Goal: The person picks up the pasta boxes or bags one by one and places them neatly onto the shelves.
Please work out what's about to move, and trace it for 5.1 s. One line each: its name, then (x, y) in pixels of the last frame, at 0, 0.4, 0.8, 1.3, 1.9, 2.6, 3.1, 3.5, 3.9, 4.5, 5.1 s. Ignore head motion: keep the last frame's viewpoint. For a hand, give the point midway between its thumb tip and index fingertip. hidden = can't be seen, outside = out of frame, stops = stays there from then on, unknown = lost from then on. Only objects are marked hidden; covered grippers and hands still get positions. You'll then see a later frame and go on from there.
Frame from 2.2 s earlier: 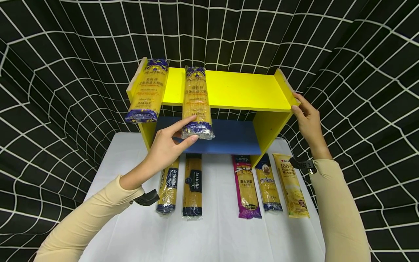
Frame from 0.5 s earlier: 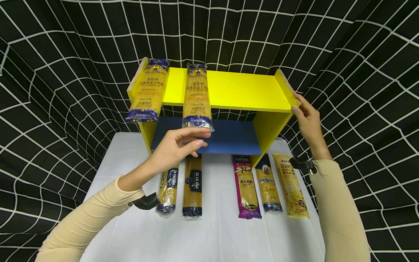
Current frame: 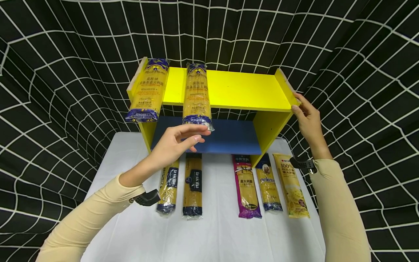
left hand: (208, 134) (208, 128) (207, 125) (205, 126) (199, 150) (180, 168) (172, 174) (171, 177) (173, 179) stops

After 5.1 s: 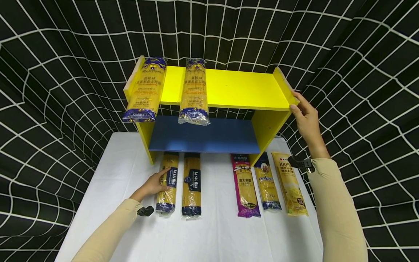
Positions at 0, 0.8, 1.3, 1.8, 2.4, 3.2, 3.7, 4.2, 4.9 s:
La Sicilia spaghetti bag with blue label: (168, 184) (169, 184) (179, 183) (195, 186) (208, 185) (220, 176) (226, 168) (233, 158) (241, 150)
left hand: (174, 178) (175, 177) (185, 178) (201, 182) (214, 181) (226, 168) (230, 160) (237, 150) (247, 139)

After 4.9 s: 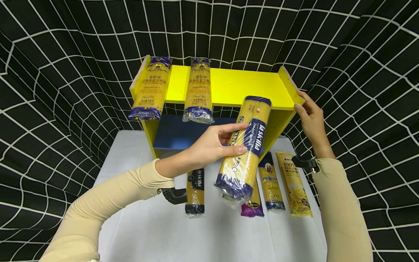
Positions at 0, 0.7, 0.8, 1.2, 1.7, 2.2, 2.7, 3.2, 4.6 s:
La Sicilia spaghetti bag with blue label: (245, 148) (253, 118) (252, 111) (250, 93) (246, 86) (246, 94) (245, 95) stops
left hand: (251, 137) (259, 107) (259, 100) (256, 81) (252, 75) (252, 85) (251, 88) (250, 93) (272, 111)

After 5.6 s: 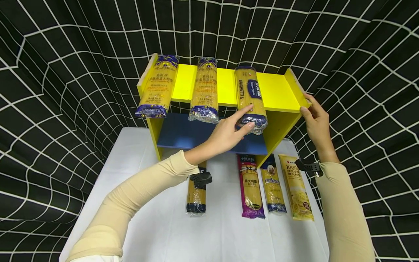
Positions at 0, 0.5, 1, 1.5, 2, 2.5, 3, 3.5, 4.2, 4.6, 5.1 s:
left hand: (258, 115) (257, 110) (257, 107) (257, 103) (257, 101) (257, 108) (254, 134) (231, 162) (204, 173) (201, 176) (203, 177)

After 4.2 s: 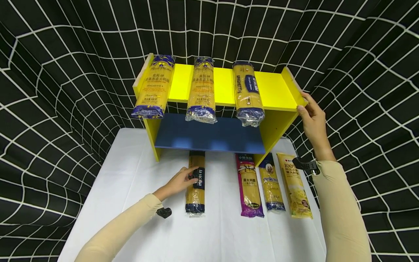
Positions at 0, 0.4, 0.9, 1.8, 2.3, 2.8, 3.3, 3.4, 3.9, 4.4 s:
La Sicilia pasta bag with dark navy label: (196, 183) (196, 183) (195, 183) (197, 182) (200, 182) (215, 189) (227, 191) (228, 191) (236, 190) (246, 182)
left hand: (202, 173) (200, 176) (201, 177) (205, 177) (207, 177) (223, 186) (234, 186) (235, 186) (242, 183) (252, 173)

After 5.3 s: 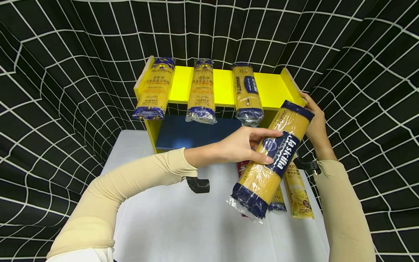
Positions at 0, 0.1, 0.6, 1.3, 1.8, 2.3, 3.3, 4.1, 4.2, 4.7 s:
La Sicilia pasta bag with dark navy label: (274, 159) (276, 152) (285, 118) (286, 101) (281, 104) (278, 104) stops
left hand: (281, 147) (284, 140) (293, 105) (292, 89) (287, 93) (285, 99) (293, 91) (287, 126) stops

